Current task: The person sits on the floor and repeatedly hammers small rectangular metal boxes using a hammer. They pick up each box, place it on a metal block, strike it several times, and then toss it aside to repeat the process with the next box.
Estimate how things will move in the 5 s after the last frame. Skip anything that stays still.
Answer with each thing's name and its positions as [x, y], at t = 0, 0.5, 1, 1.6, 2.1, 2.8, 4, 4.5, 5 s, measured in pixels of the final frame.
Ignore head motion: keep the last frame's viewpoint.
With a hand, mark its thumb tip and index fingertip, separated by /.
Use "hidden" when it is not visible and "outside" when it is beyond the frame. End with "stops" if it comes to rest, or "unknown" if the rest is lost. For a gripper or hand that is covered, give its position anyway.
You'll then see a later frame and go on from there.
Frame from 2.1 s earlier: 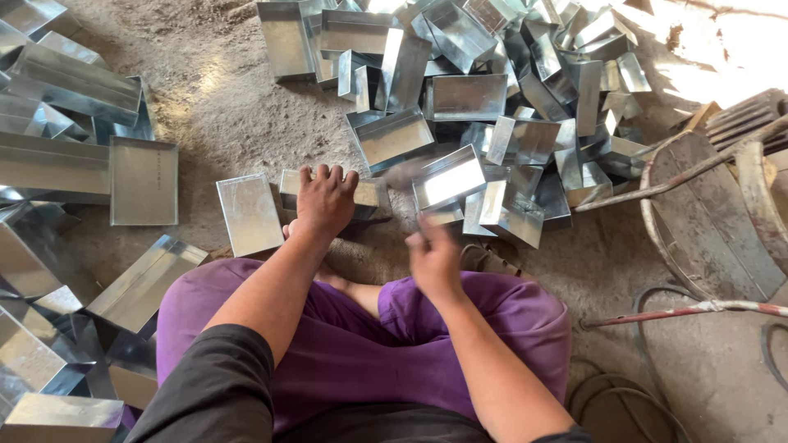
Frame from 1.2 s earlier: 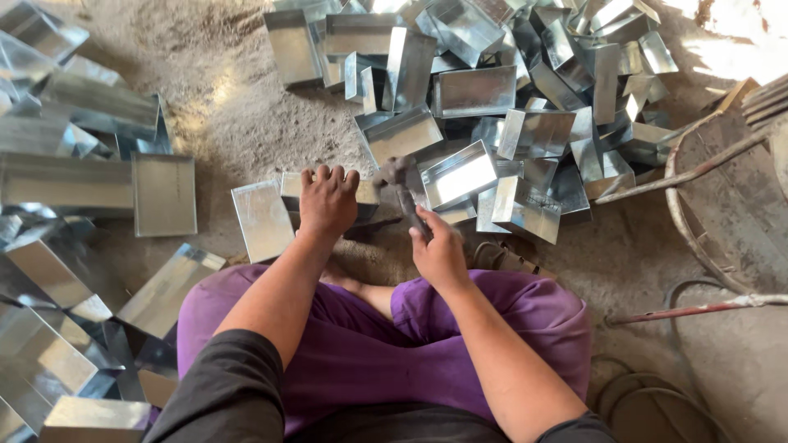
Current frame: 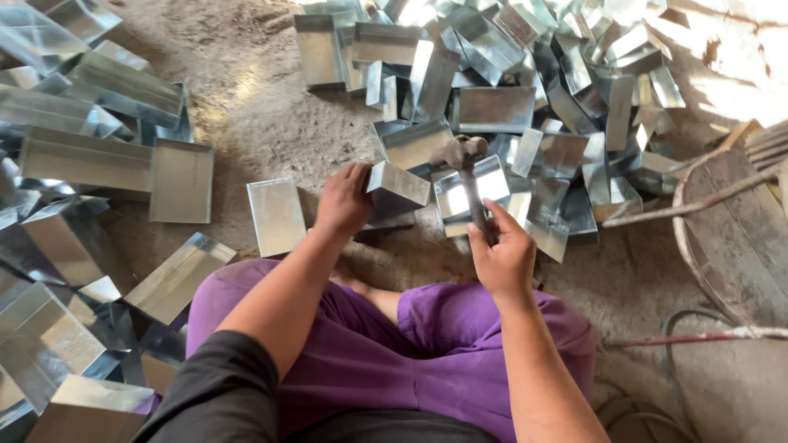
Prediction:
ball-peen hammer: [469, 185] [452, 193] [462, 194] [429, 207] [466, 207] [688, 255] [470, 194] [441, 195] [453, 194]
rectangular sheet-metal box: [396, 193] [353, 198] [351, 196] [345, 195] [344, 219] [379, 160] [372, 191] [338, 207] [349, 194]
left hand: [368, 187]/[371, 167] [362, 195]/[370, 186] [364, 189]/[348, 160] [356, 236]/[340, 164] [356, 217]/[324, 184] [386, 208]/[353, 144] [373, 211]/[344, 145] [337, 204]/[320, 182] [357, 226]/[344, 159]
right hand: [469, 225]/[482, 198] [454, 228]/[464, 214] [466, 228]/[477, 211] [444, 235]/[451, 219] [464, 235]/[473, 225] [640, 264]/[669, 248] [473, 229]/[483, 211] [444, 230]/[451, 218] [455, 228]/[464, 216]

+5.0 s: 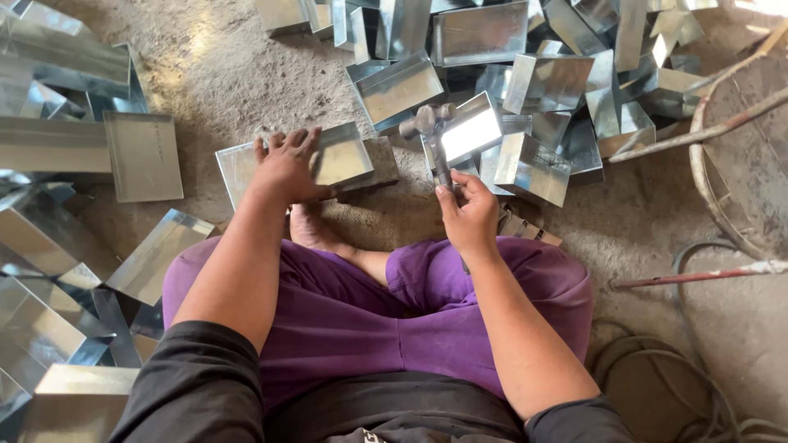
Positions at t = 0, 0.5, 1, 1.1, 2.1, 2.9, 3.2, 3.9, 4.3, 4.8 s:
ball-peen hammer: [436, 150] [437, 144] [408, 165] [422, 156] [428, 147] [414, 201] [409, 211] [398, 233] [412, 234] [423, 224]
rectangular sheet-metal box: [326, 160] [333, 155] [331, 152] [330, 151] [334, 152] [320, 152] [370, 194] [592, 14] stops
rectangular sheet-metal box: [160, 256] [160, 256] [160, 256] [160, 256] [160, 256] [160, 256] [160, 256] [160, 256] [160, 256] [229, 221]
left hand: [337, 194]/[316, 121] [344, 161]/[319, 123] [342, 159]/[319, 120] [349, 159]/[319, 122] [344, 194]/[313, 113] [335, 197]/[305, 119] [389, 258]/[405, 171] [416, 218]/[396, 171] [218, 229]/[196, 218] [253, 250]/[193, 205]
right hand: [440, 188]/[449, 174] [446, 188]/[455, 174] [422, 196]/[428, 180] [430, 191]/[438, 174] [439, 184]/[447, 167] [411, 222]/[419, 205] [416, 234]/[408, 212] [401, 269]/[419, 249] [427, 258]/[424, 245] [434, 243]/[438, 235]

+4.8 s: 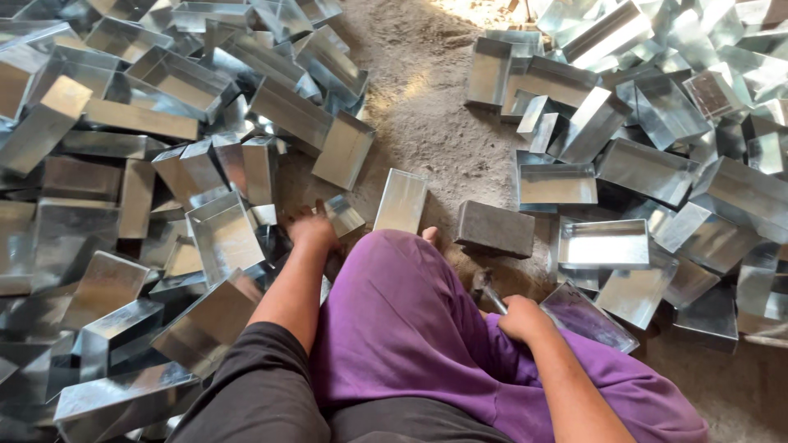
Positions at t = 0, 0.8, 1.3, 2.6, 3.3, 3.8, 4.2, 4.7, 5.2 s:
ball-peen hammer: [491, 294] [572, 223] [512, 227] outside [548, 226] outside [578, 207] [571, 204] [548, 216]
rectangular sheet-metal box: [332, 219] [445, 190] [447, 192] [435, 205] [456, 196] [484, 174] stops
left hand: [341, 250]/[315, 195] [435, 223]/[447, 163] [432, 221]/[449, 165] [448, 200]/[430, 209] [455, 207]/[445, 159] [474, 216]/[462, 148] [476, 215]/[463, 149] [475, 217]/[463, 151] [464, 220]/[462, 156]
right hand: [495, 316]/[501, 311] [552, 260]/[578, 238] [511, 260]/[524, 236] [701, 309]/[762, 295] [538, 262]/[558, 240] [724, 296]/outside [563, 253]/[584, 233] [551, 246]/[568, 229] [542, 252]/[559, 233]

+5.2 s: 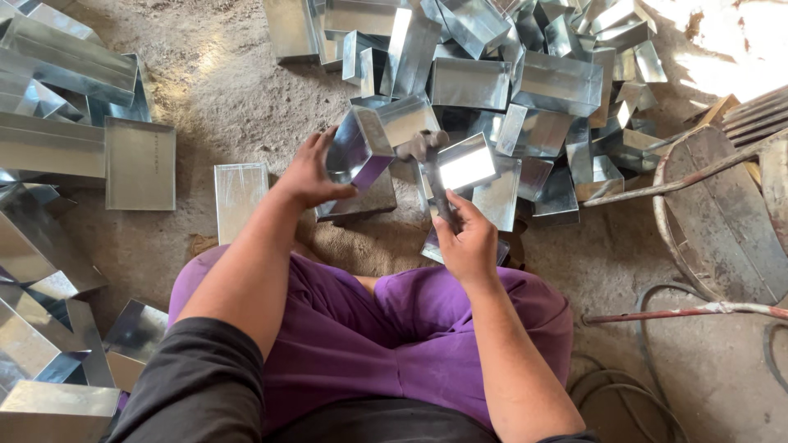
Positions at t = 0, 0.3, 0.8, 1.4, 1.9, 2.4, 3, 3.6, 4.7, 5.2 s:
ball-peen hammer: [432, 176] [500, 161] [426, 181] [439, 189] [483, 142] [376, 145] [447, 181] [447, 177] [381, 199] [378, 205]
rectangular sheet-metal box: [358, 149] [318, 194] [322, 197] [342, 190] [383, 173] [380, 168] [344, 200] [326, 159] [321, 156] [320, 163]
left hand: [352, 199]/[328, 127] [323, 185]/[306, 164] [326, 197]/[310, 156] [328, 176]/[326, 175] [357, 168]/[352, 145] [356, 171]/[352, 151] [357, 182]/[362, 178] [298, 163]/[296, 155] stops
right hand: [436, 216]/[447, 190] [478, 218]/[496, 195] [426, 223]/[438, 202] [434, 222]/[447, 199] [488, 207]/[515, 169] [403, 190]/[398, 159] [443, 220]/[455, 194] [445, 232]/[460, 214] [396, 233]/[401, 213] [396, 235]/[398, 214]

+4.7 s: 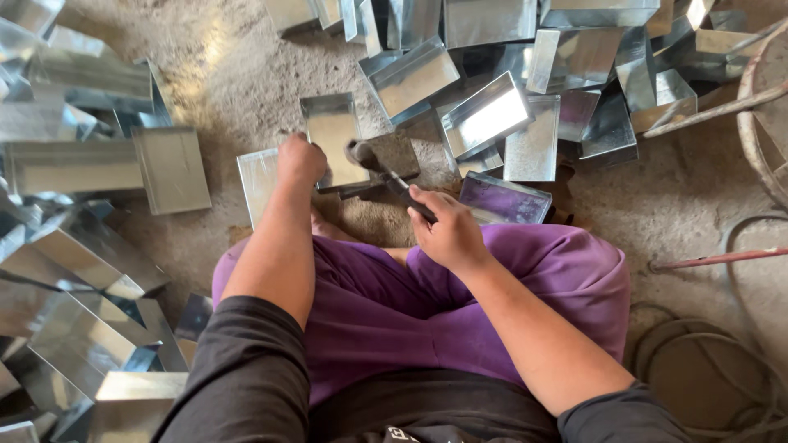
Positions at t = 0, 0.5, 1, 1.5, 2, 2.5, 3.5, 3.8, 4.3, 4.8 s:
ball-peen hammer: [388, 178] [389, 184] [416, 174] [428, 172] [520, 69] [384, 62] [462, 146] [459, 144] [454, 141] [427, 129]
rectangular sheet-metal box: [334, 140] [335, 147] [344, 153] [372, 166] [372, 149] [381, 144] [358, 170] [354, 169] [332, 154] [335, 150]
left hand: [311, 147]/[308, 143] [312, 148]/[308, 144] [320, 163]/[309, 148] [363, 147]/[378, 129] [351, 134]/[351, 115] [353, 132]/[353, 110] [359, 143]/[359, 120] [346, 190]/[354, 127] [329, 144]/[344, 126] [343, 137]/[348, 136]
right hand: [410, 211]/[411, 190] [413, 212]/[413, 190] [434, 209]/[438, 190] [441, 208]/[449, 186] [505, 168]/[527, 134] [412, 135]/[421, 106] [463, 184]/[472, 161] [461, 183]/[471, 161] [456, 184]/[466, 161] [432, 172]/[438, 155]

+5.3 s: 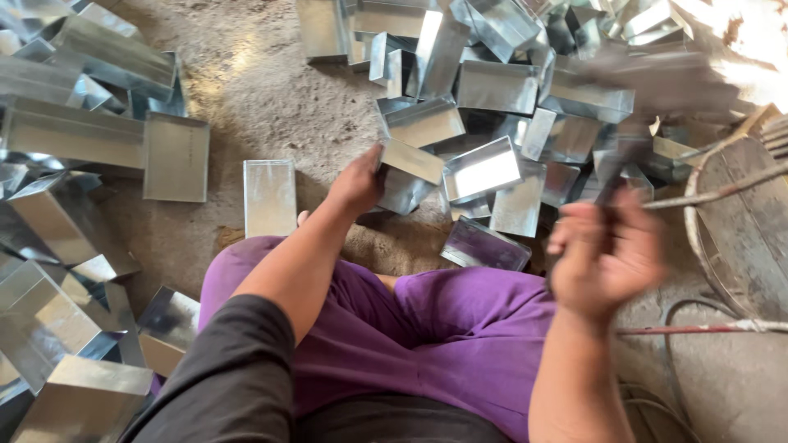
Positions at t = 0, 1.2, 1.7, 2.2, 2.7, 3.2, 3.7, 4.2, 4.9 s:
ball-peen hammer: [630, 135] [436, 192] [442, 194] [446, 172] [417, 196] [416, 201] [669, 211] [418, 201] [436, 206]
rectangular sheet-metal box: [408, 176] [357, 174] [358, 192] [359, 184] [348, 176] [344, 177] [329, 200] [330, 202] [350, 179]
left hand: [383, 167]/[383, 144] [368, 166]/[375, 166] [364, 167]/[376, 160] [361, 227]/[366, 151] [349, 214]/[352, 143] [350, 215]/[350, 143] [340, 192]/[309, 170] [344, 196]/[316, 168] [377, 188]/[345, 142]
right hand: [585, 212]/[608, 191] [443, 227]/[451, 206] [447, 225]/[456, 206] [449, 211]/[457, 199] [430, 227]/[436, 215] [424, 229]/[434, 218] [577, 253]/[597, 240] [428, 236]/[437, 220] [434, 229]/[440, 219]

